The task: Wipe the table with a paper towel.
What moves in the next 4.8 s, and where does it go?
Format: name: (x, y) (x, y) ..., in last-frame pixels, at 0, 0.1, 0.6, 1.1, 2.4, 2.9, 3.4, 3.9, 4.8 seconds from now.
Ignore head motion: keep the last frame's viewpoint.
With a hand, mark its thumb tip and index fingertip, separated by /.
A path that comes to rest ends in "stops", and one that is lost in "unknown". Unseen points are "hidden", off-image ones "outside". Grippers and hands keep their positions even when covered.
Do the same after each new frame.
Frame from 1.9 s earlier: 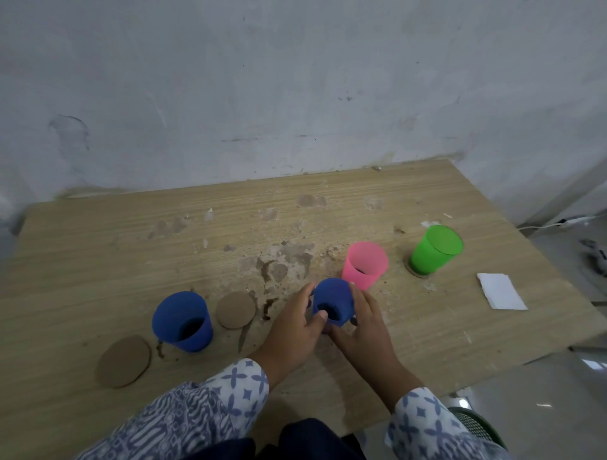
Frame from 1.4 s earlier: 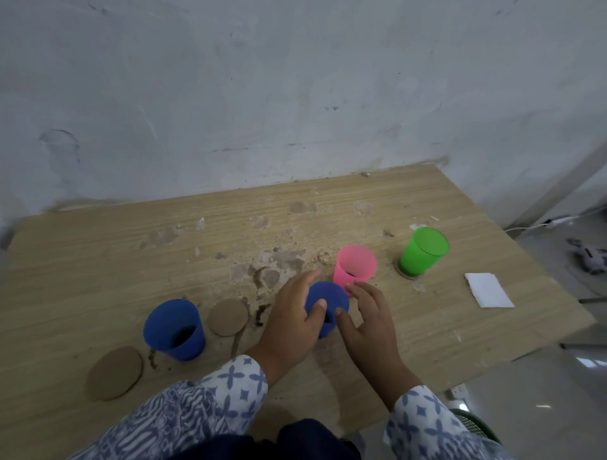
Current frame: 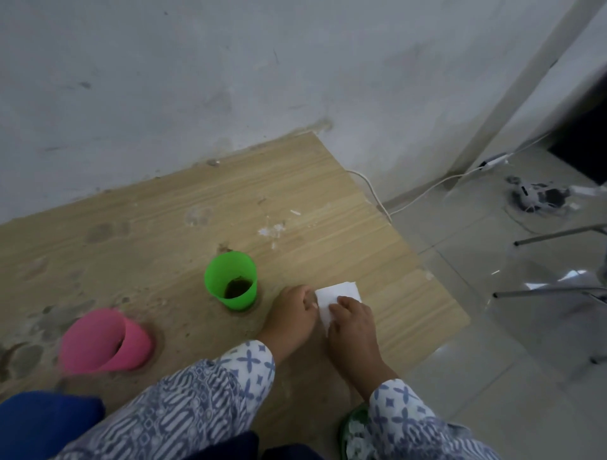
white paper towel: (337, 300) (337, 299) (342, 298) (341, 313) outside outside outside outside outside
left hand: (313, 302)/(313, 292) (317, 296)/(318, 294) (325, 294)/(325, 297) (335, 305)/(330, 309) outside outside outside outside outside
right hand: (335, 331)/(331, 317) (334, 330)/(332, 317) (332, 320)/(330, 307) (344, 309)/(343, 284) outside outside outside outside outside

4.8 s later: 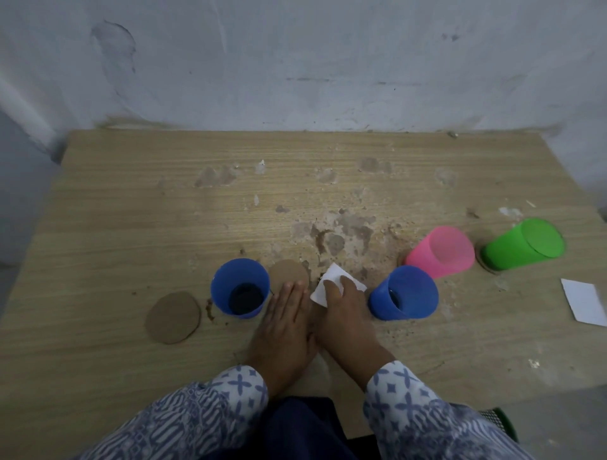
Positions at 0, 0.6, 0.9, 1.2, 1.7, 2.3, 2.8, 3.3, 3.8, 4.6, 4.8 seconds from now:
white paper towel: (336, 283) (328, 277) (322, 269) (323, 281) (315, 288) (324, 282) (324, 273) (320, 270) (322, 268) (325, 269) (317, 287)
right hand: (318, 304)/(325, 278) (314, 296)/(314, 292) (318, 298)/(317, 290) (315, 298)/(314, 276) (313, 301)/(309, 295) (325, 295)/(319, 292) (324, 285)/(319, 282) (322, 282)/(318, 279) (323, 278)/(320, 276) (327, 278)/(321, 279) (316, 302)/(312, 299)

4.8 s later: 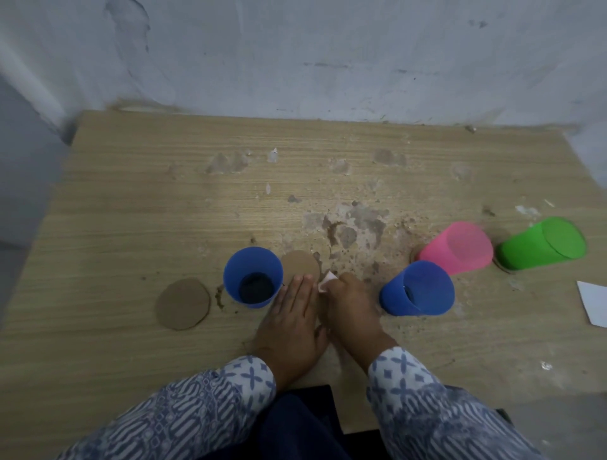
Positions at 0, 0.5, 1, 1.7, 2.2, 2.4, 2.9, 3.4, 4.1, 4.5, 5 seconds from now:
white paper towel: (327, 280) (330, 288) (333, 276) (327, 277) (328, 280) (336, 262) (330, 263) (328, 269) (337, 266) (336, 273) (337, 283)
right hand: (326, 294)/(322, 291) (329, 307)/(325, 301) (335, 285)/(329, 284) (324, 288)/(321, 284) (327, 293)/(322, 288) (338, 269)/(333, 271) (333, 274)/(328, 271) (326, 279)/(324, 277) (340, 273)/(333, 275) (341, 280)/(334, 278) (338, 290)/(332, 287)

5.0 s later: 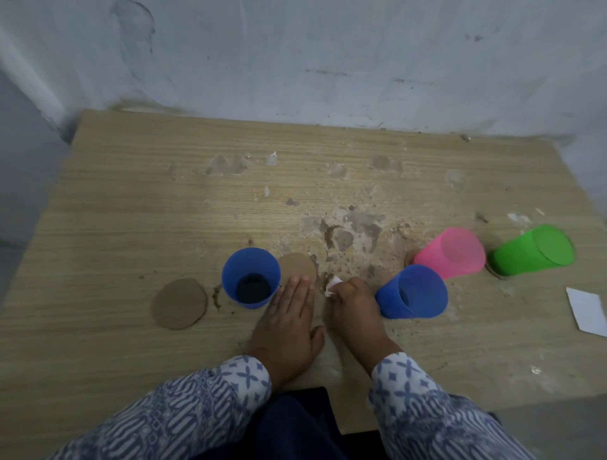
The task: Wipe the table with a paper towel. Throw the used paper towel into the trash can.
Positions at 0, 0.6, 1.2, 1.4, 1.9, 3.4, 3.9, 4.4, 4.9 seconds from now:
white paper towel: (333, 285) (333, 294) (353, 265) (375, 258) (521, 282) outside outside outside hidden
left hand: (318, 326)/(307, 292) (324, 306)/(320, 271) (335, 261)/(350, 249) (362, 249)/(377, 246) (525, 268)/(545, 258) outside outside outside/(539, 456) outside
right hand: (335, 292)/(328, 290) (337, 279)/(331, 288) (368, 245)/(358, 250) (390, 238)/(379, 238) (534, 272)/(530, 262) outside outside outside outside

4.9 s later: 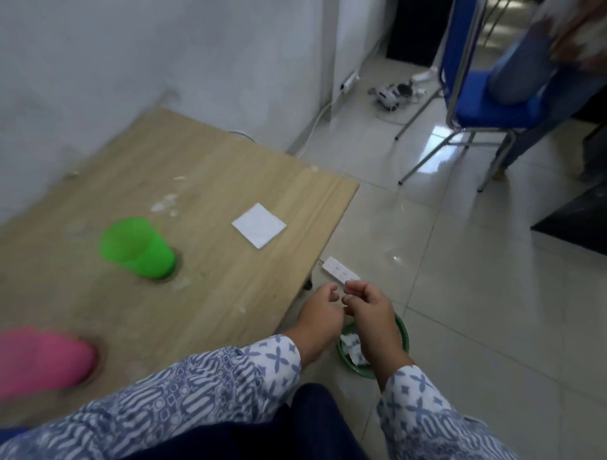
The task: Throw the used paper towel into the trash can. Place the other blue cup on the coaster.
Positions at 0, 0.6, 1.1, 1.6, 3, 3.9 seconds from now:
left hand: (340, 305)/(337, 282) (14, 395)/(7, 356) outside outside outside outside
right hand: (346, 298)/(344, 285) (29, 380)/outside outside outside outside outside

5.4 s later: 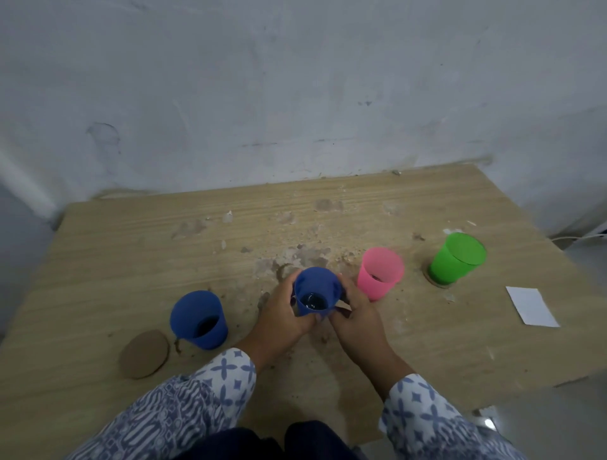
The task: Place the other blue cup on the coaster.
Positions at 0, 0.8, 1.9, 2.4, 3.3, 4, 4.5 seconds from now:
blue plastic cup: (316, 292) (287, 293) (288, 292) (293, 291) stops
blue plastic cup: (199, 320) (199, 320) (199, 320) (199, 320) (196, 316) (194, 318) (229, 336)
left hand: (328, 309)/(312, 268) (296, 307)/(274, 269) (285, 302)/(260, 253) (204, 300)/(191, 253) (198, 334)/(176, 299) (198, 337)/(179, 301) (226, 358)/(220, 311)
right hand: (329, 308)/(329, 273) (301, 303)/(295, 269) (305, 301)/(299, 267) (224, 303)/(215, 270) (194, 333)/(203, 286) (197, 337)/(191, 300) (218, 360)/(241, 310)

